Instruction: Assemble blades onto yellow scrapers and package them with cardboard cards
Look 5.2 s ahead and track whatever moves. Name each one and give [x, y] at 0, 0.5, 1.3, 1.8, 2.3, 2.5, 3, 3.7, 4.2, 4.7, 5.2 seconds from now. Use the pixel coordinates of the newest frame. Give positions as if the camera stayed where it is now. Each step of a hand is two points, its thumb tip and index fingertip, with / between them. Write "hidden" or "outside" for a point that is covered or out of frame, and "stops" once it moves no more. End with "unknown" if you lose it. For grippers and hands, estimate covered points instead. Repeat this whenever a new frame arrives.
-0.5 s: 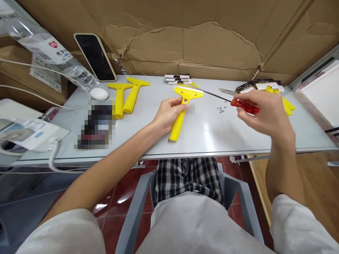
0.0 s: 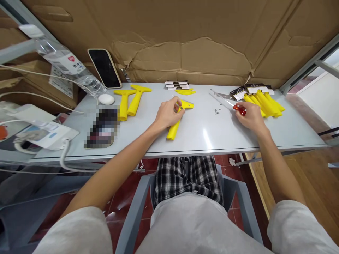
yellow scraper: [176, 119] [183, 120] [187, 120] stops
left hand: [183, 111]/[182, 107] [184, 112]/[184, 112] [188, 110]/[187, 111] [173, 128]/[173, 117] [177, 128]/[174, 116] [177, 128]/[175, 117] [179, 130]/[175, 116] [180, 131]/[176, 117] [180, 131]/[176, 117] [179, 131]/[176, 117] [174, 120]/[174, 120]
right hand: [237, 112]/[234, 106] [234, 113]/[233, 106] [204, 125]/[201, 113] [196, 129]/[199, 116] [193, 133]/[198, 118] stops

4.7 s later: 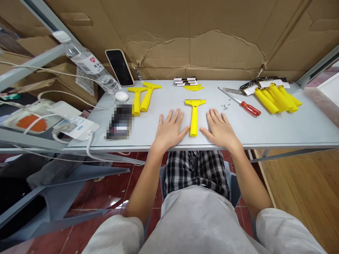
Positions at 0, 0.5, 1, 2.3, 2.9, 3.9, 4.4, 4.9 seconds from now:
yellow scraper: [194, 116] [194, 116] [194, 116] [195, 117] [195, 116] [199, 111] stops
black and white cardboard card: [185, 79] [185, 79] [184, 79] [194, 112] [194, 132] [199, 131] [198, 129] [196, 123]
left hand: [188, 126]/[184, 112] [183, 116]/[182, 115] [178, 82]/[178, 78] [188, 121]/[182, 115] [182, 140]/[178, 117] [190, 143]/[194, 125] [189, 140]/[190, 123] [189, 133]/[183, 117]

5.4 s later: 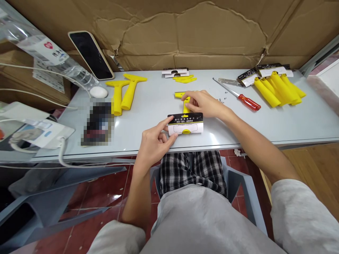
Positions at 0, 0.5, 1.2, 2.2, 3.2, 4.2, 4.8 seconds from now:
yellow scraper: [186, 110] [186, 111] [186, 115] [187, 114] [184, 116] [185, 117] [188, 120]
black and white cardboard card: [185, 123] [186, 124] [187, 119] [187, 116] [186, 116] [186, 113] [188, 111]
left hand: [177, 133]/[173, 117] [179, 132]/[175, 118] [181, 127]/[178, 114] [197, 139]/[198, 127] [193, 127]/[193, 117] [185, 124]/[183, 117] [190, 142]/[191, 130]
right hand: [186, 105]/[182, 103] [193, 97]/[184, 94] [193, 96]/[187, 88] [197, 97]/[190, 91] [197, 103]/[191, 101] [196, 103]/[193, 101] [198, 122]/[195, 117]

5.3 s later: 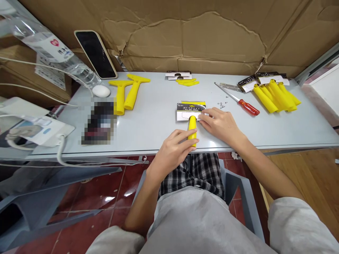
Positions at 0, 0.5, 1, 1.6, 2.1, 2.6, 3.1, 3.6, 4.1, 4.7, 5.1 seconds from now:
yellow scraper: [192, 123] [194, 124] [193, 125] [195, 124] [193, 123] [195, 122] [195, 116] [196, 118] stops
black and white cardboard card: [191, 112] [191, 111] [191, 112] [195, 102] [191, 104] [194, 104] [194, 100] stops
left hand: [193, 145]/[200, 143] [196, 146]/[200, 143] [197, 147]/[200, 145] [197, 147]/[200, 146] [197, 147]/[200, 145] [198, 146]/[202, 144] [201, 139]/[204, 135] [200, 141]/[203, 139] [200, 142]/[205, 140] [198, 142]/[202, 137] [200, 144]/[202, 137]
right hand: [203, 119]/[201, 120] [206, 114]/[205, 115] [203, 114]/[205, 107] [204, 106]/[212, 99] [194, 109]/[187, 109] [196, 104]/[192, 107] [199, 102]/[193, 98] [200, 103]/[193, 101] [200, 105]/[194, 101] [202, 106]/[199, 104] [203, 105]/[200, 103]

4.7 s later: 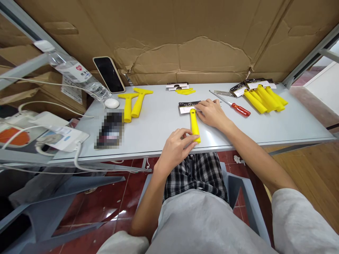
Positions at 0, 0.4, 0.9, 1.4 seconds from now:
left hand: [196, 142]/[199, 138] [198, 143]/[200, 137] [183, 130]/[178, 119] [183, 132]/[179, 119]
right hand: [199, 111]/[196, 109] [199, 110]/[197, 109] [202, 125]/[206, 113] [202, 127]/[205, 115]

